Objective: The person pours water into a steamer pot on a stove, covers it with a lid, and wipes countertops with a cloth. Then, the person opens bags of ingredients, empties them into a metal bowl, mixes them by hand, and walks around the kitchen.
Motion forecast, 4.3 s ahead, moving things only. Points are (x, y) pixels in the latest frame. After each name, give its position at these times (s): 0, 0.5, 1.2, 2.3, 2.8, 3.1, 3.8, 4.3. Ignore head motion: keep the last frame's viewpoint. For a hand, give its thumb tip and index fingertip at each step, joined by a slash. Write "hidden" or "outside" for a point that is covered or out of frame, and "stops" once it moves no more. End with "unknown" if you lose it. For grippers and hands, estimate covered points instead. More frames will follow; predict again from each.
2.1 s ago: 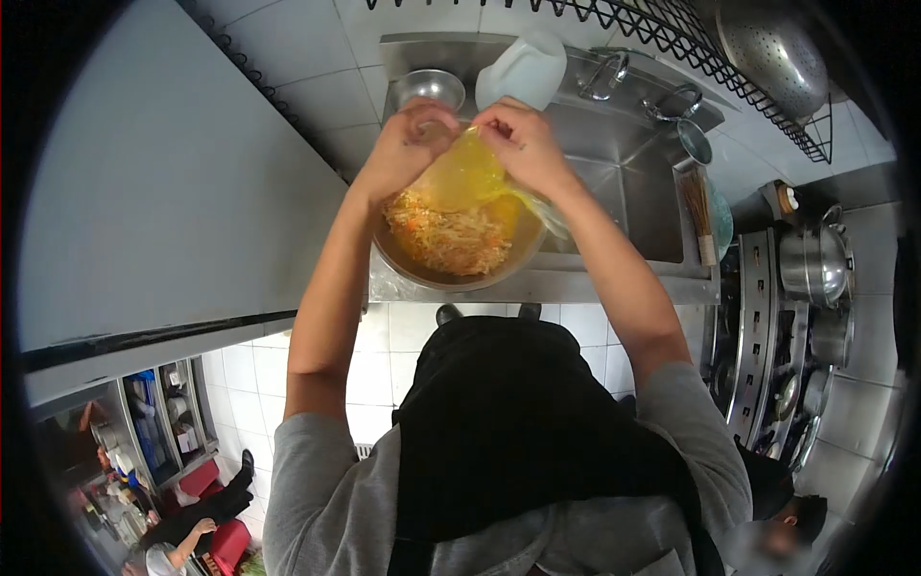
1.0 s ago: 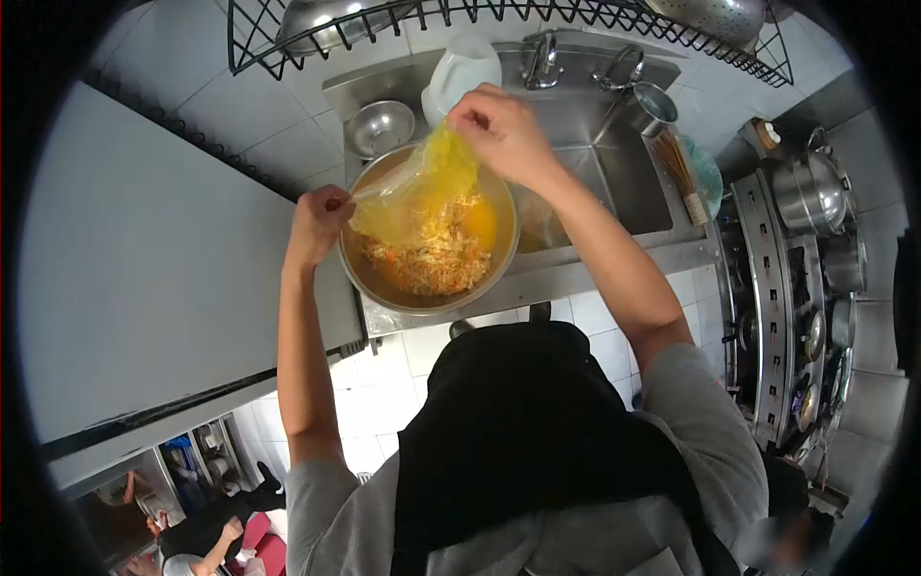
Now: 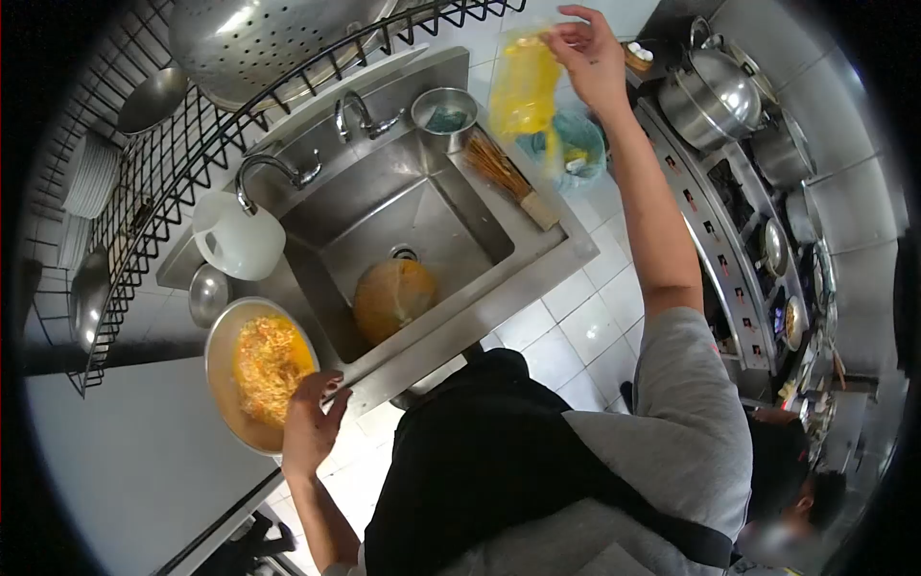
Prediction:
yellow translucent plastic bag: (525, 86) (498, 225) hidden hidden hidden hidden hidden hidden
left hand: (345, 392)/(336, 375) (397, 353)/(386, 333) (434, 370)/(412, 326) outside outside outside outside outside
right hand: (550, 33)/(557, 15) (545, 91)/(546, 80) (360, 392)/(344, 383) outside (307, 556)/(304, 551) (323, 574)/(320, 570) outside outside

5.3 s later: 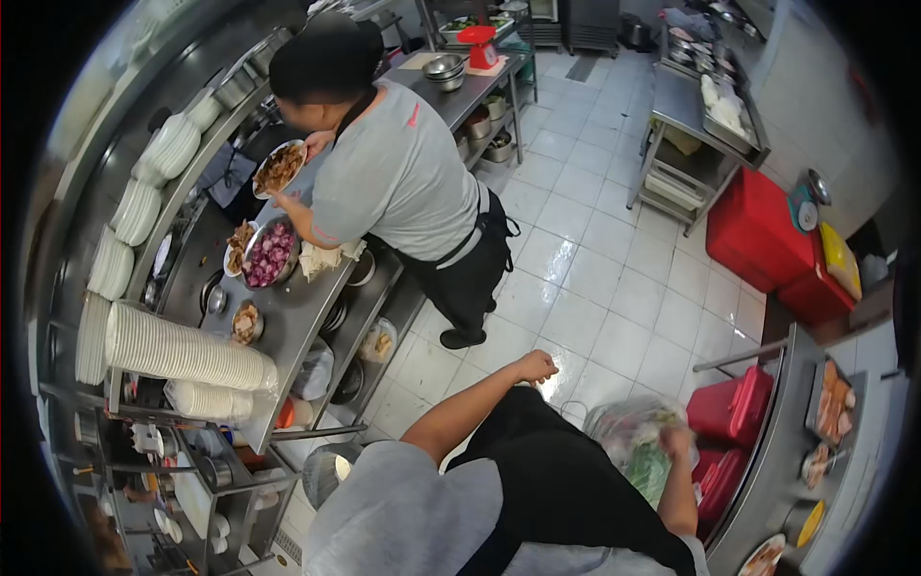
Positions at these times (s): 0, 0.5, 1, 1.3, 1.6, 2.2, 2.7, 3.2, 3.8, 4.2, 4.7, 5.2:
left hand: (556, 367)/(551, 371) (591, 248)/(586, 254) (550, 181)/(548, 178) (526, 190)/(522, 193) (543, 141)/(541, 143) (549, 99)/(547, 100) (550, 74)/(547, 74) (573, 40)/(571, 42) (591, 40)/(592, 42) (637, 24)/(635, 26) (630, 29)/(630, 30) (665, 30)/(664, 32)
right hand: (659, 431)/(661, 435) (676, 314)/(674, 320) (674, 251)/(677, 259) (659, 106)/(663, 108) (663, 114)/(669, 113) (638, 75)/(643, 81) (646, 81)/(649, 83) (643, 62)/(644, 66) (661, 39)/(670, 39) (664, 37)/(670, 36) (668, 20)/(673, 20) (662, 20)/(665, 23)

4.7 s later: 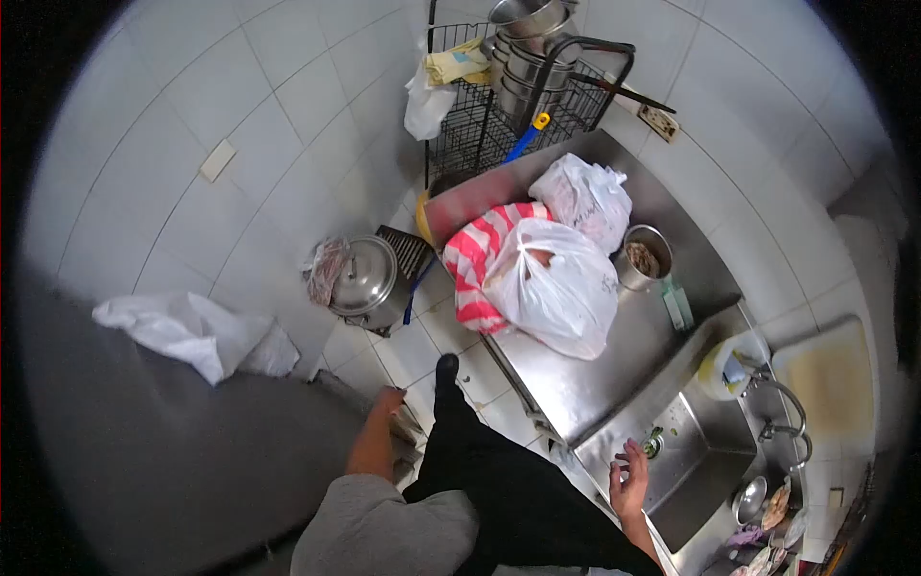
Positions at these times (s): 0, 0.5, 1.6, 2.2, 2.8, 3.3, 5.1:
left hand: (403, 398)/(398, 391) (423, 230)/(422, 234) (485, 95)/(483, 96) (735, 473)/(760, 462) (749, 435)/(769, 433) (754, 426)/(749, 427) unknown
right hand: (616, 465)/(628, 443) (545, 415)/(557, 407) (510, 505)/(510, 511) (520, 567)/(518, 568) outside outside unknown

